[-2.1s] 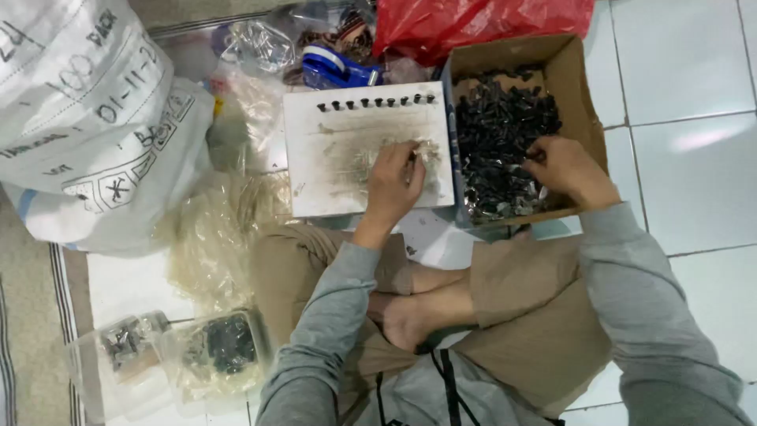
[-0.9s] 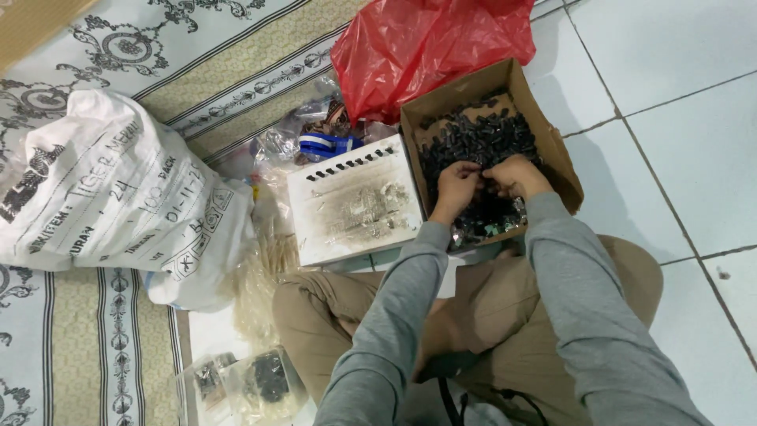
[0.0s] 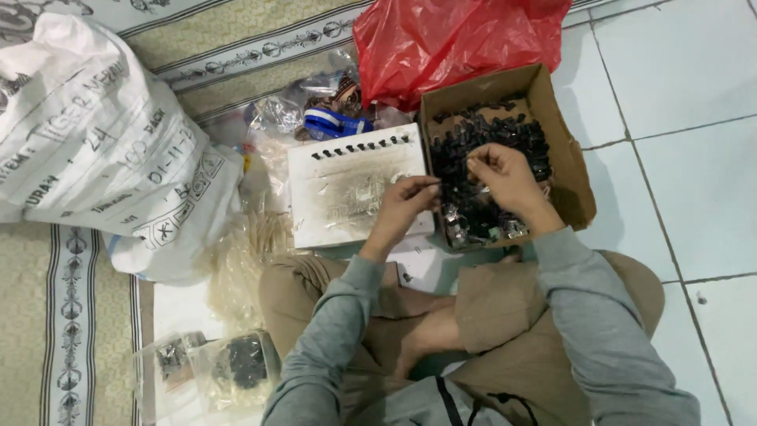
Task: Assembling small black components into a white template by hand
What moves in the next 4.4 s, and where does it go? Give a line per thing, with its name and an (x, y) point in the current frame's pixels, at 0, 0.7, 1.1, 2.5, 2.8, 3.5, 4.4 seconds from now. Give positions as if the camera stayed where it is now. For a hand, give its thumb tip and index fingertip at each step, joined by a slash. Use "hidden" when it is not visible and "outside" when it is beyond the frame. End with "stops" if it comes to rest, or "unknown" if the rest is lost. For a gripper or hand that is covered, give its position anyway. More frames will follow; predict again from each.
small black plastic component: (471, 157) (399, 197) (400, 200) (371, 180) (301, 160) stops
left hand: (435, 189)/(436, 181) (390, 202)/(391, 195) (392, 203)/(393, 195) (366, 186)/(366, 178) (312, 187)/(293, 172) (317, 185)/(298, 166) (384, 197)/(383, 201)
right hand: (470, 162)/(468, 157) (404, 195)/(402, 193) (406, 201)/(403, 201) (370, 186)/(369, 177) (299, 162)/(295, 157) (302, 162)/(297, 157) (523, 204)/(528, 193)

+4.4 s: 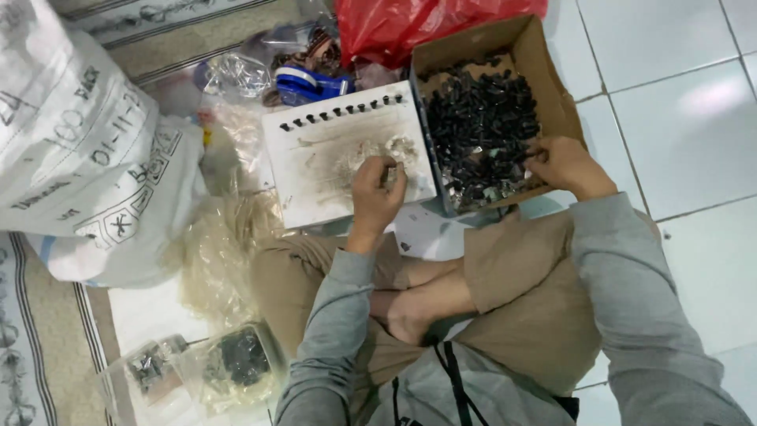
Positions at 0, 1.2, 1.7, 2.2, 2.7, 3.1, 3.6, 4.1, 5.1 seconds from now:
small black plastic component: hidden hidden hidden hidden (420, 162) (418, 157) (421, 159) (423, 150) (401, 114)
left hand: (399, 164)/(398, 168) (487, 148)/(487, 141) (486, 148)/(485, 144) (492, 142)/(495, 138) (410, 168)/(409, 158) (415, 163)/(410, 153) (419, 163)/(416, 153) (420, 157)/(417, 147) (413, 148)/(399, 117)
right hand: (526, 163)/(527, 152) (499, 147)/(498, 155) (503, 143)/(500, 149) (504, 129)/(498, 127) (428, 161)/(423, 158) (427, 156)/(423, 154) (427, 157)/(424, 156) (428, 150)/(423, 142) (404, 120)/(400, 112)

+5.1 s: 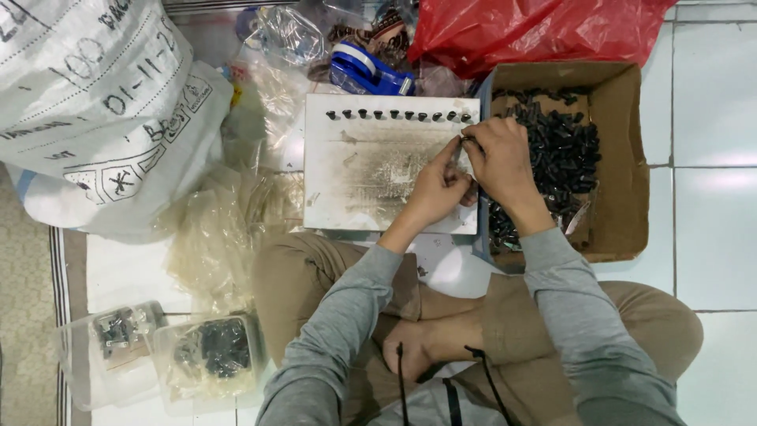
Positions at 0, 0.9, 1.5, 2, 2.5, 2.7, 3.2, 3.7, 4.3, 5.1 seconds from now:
small black plastic component: hidden hidden hidden hidden hidden hidden (483, 209) (471, 203) (476, 199) (450, 140)
left hand: (468, 179)/(460, 140) (497, 205)/(511, 186) (514, 198)/(514, 195) (516, 175)/(513, 170) (513, 197)/(514, 196) (531, 193)/(526, 192) (458, 213)/(461, 204) (466, 209)/(465, 199) (471, 207)/(473, 196) (463, 189)/(442, 144)
right hand: (465, 145)/(465, 136) (563, 208)/(570, 198) (529, 204)/(528, 202) (538, 193)/(536, 193) (531, 188)/(527, 194) (559, 185)/(552, 196) (491, 213)/(486, 208) (480, 208)/(477, 206) (484, 202)/(476, 199) (455, 142)/(458, 137)

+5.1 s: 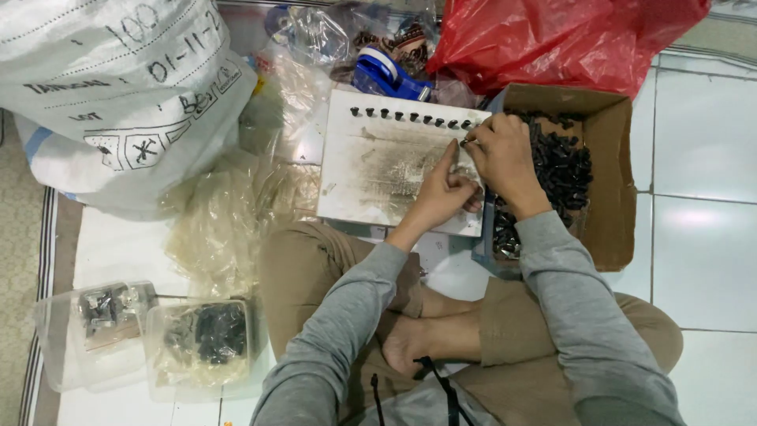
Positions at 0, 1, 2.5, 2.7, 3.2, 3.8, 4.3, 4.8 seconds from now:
small black plastic component: hidden hidden hidden hidden (481, 206) (485, 206) (487, 194) (462, 141)
left hand: (474, 186)/(456, 145) (525, 226)/(529, 219) (518, 213)/(517, 213) (558, 211)/(560, 199) (475, 208)/(480, 201) (487, 210)/(489, 203) (484, 200)/(491, 191) (465, 184)/(445, 139)
right hand: (468, 145)/(472, 140) (561, 232)/(564, 228) (546, 214)/(541, 218) (585, 208)/(572, 204) (499, 211)/(495, 204) (495, 213)/(492, 209) (489, 204)/(493, 192) (470, 143)/(470, 139)

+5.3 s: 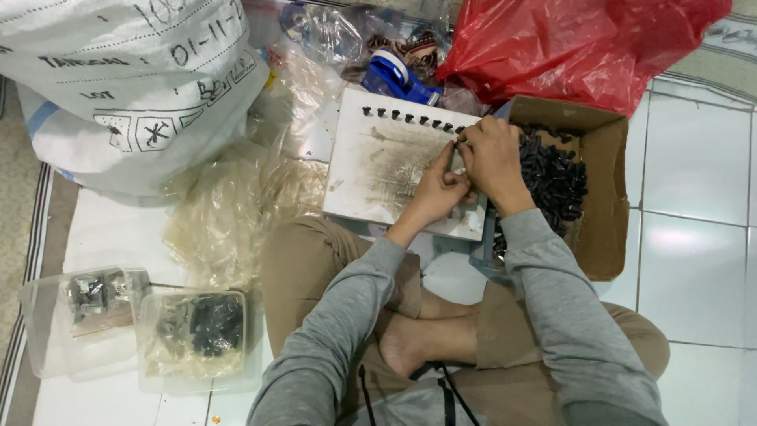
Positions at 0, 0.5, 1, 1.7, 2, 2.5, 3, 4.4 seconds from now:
left hand: (466, 186)/(451, 145) (469, 188)/(452, 148) (531, 239)/(542, 231) (524, 225)/(518, 221) (533, 219)/(526, 215) (532, 227)/(530, 226) (543, 222)/(536, 226) (470, 204)/(471, 196)
right hand: (463, 148)/(463, 141) (481, 154)/(487, 142) (561, 256)/(562, 250) (557, 232)/(551, 228) (530, 215)/(529, 212) (527, 211)/(521, 208) (548, 216)/(546, 212) (483, 205)/(484, 197)

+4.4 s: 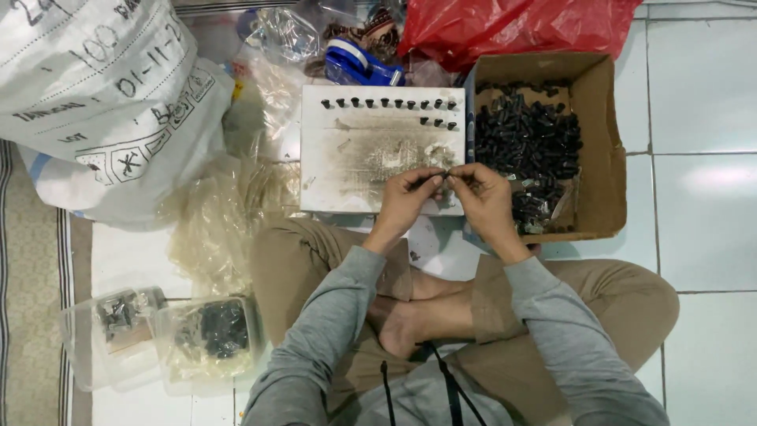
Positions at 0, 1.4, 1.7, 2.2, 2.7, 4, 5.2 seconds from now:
small black plastic component: (446, 174) (450, 171) (450, 174) (449, 170) (422, 136) (412, 116) (412, 116)
left hand: (440, 179)/(441, 171) (445, 176)/(446, 165) (443, 178)/(445, 166) (444, 172)/(447, 162) (415, 159)/(406, 132) (440, 166)/(440, 153) (515, 171)/(515, 167)
right hand: (452, 177)/(451, 170) (459, 172)/(458, 168) (458, 177)/(453, 178) (455, 172)/(450, 170) (427, 139)/(427, 132) (563, 179)/(567, 171) (524, 173)/(523, 170)

